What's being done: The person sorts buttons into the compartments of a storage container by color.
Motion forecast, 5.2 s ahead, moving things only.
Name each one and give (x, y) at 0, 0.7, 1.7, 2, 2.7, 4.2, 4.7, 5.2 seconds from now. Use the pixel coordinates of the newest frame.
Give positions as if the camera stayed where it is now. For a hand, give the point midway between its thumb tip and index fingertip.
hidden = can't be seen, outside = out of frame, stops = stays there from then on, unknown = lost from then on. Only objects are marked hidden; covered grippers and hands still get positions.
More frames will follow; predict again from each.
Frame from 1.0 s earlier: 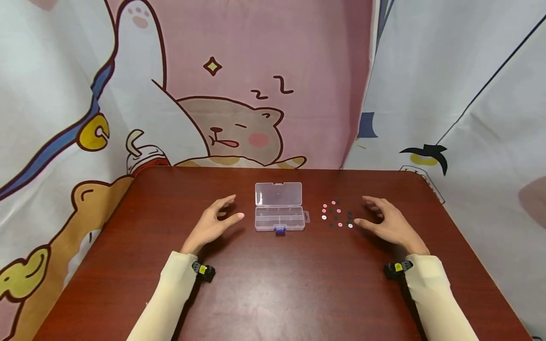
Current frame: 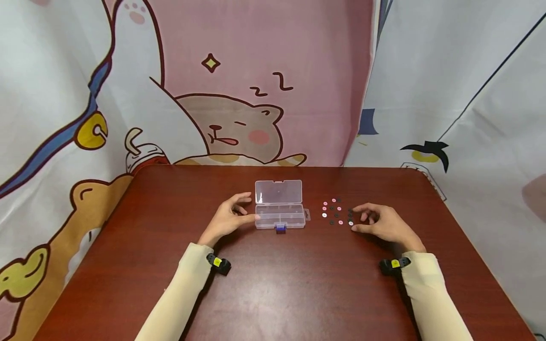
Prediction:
white button: (351, 224) (351, 224) (351, 224) (351, 223) (350, 223) (351, 221) (348, 216) (342, 214)
left hand: (261, 205) (264, 213) (266, 218) stops

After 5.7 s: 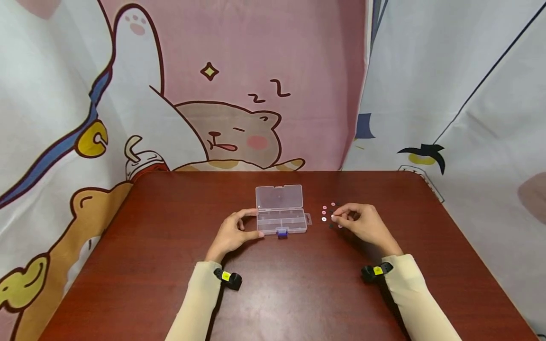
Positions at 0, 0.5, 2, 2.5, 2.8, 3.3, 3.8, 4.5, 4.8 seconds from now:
white button: (333, 218) (323, 213) (290, 214) (280, 217) (278, 217) (277, 225) stops
right hand: (341, 219) (331, 215) (298, 216) (286, 219) (285, 220) (288, 217) (296, 210) (306, 208) (315, 206)

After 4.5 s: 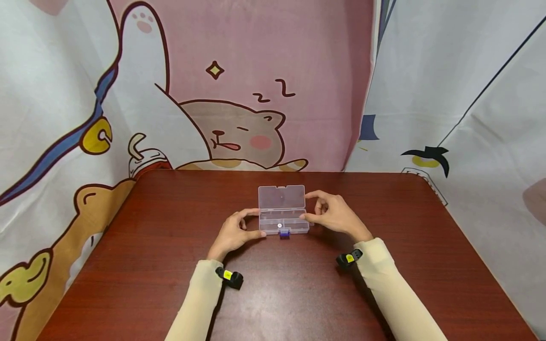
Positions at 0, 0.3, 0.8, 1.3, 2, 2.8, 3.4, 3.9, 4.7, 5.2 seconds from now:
right hand: (309, 208) (318, 207) (330, 206) (342, 207) (355, 212) (360, 213) stops

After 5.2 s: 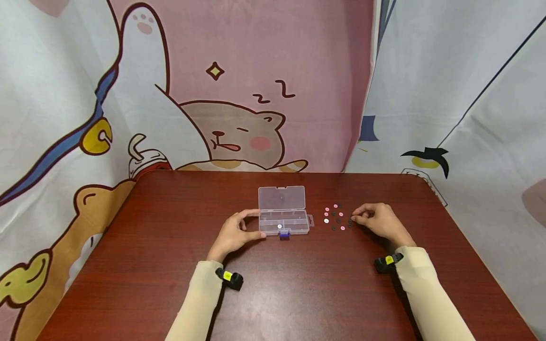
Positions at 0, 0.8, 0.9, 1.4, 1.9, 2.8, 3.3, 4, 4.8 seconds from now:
black button: (352, 216) (348, 210) (347, 210) (340, 208) (332, 206) (312, 205) (305, 206) (303, 207) (301, 216)
right hand: (361, 218) (355, 213) (355, 212) (347, 210) (339, 209) (319, 208) (312, 208) (310, 209) (323, 202)

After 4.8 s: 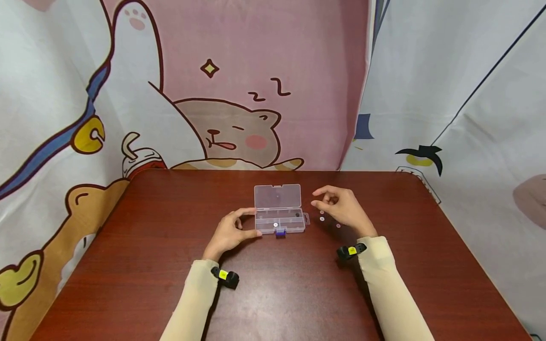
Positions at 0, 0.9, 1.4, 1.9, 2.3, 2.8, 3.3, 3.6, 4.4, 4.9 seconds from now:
pink button: (337, 212) (337, 212) (337, 212) (337, 212) (337, 212) (337, 212) (337, 212) (336, 210) (333, 202) (327, 199)
right hand: (319, 200) (341, 203) (343, 212) (343, 213) (343, 213) (343, 214) (344, 214) (343, 212) (340, 204) (334, 201)

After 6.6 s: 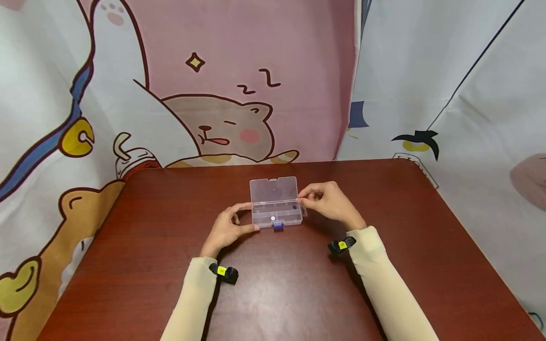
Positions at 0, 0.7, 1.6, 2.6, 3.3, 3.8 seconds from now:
pink button: (299, 198) (296, 203) (294, 216) stops
right hand: (305, 202) (302, 204) (303, 203) (323, 194) (330, 194) (332, 200)

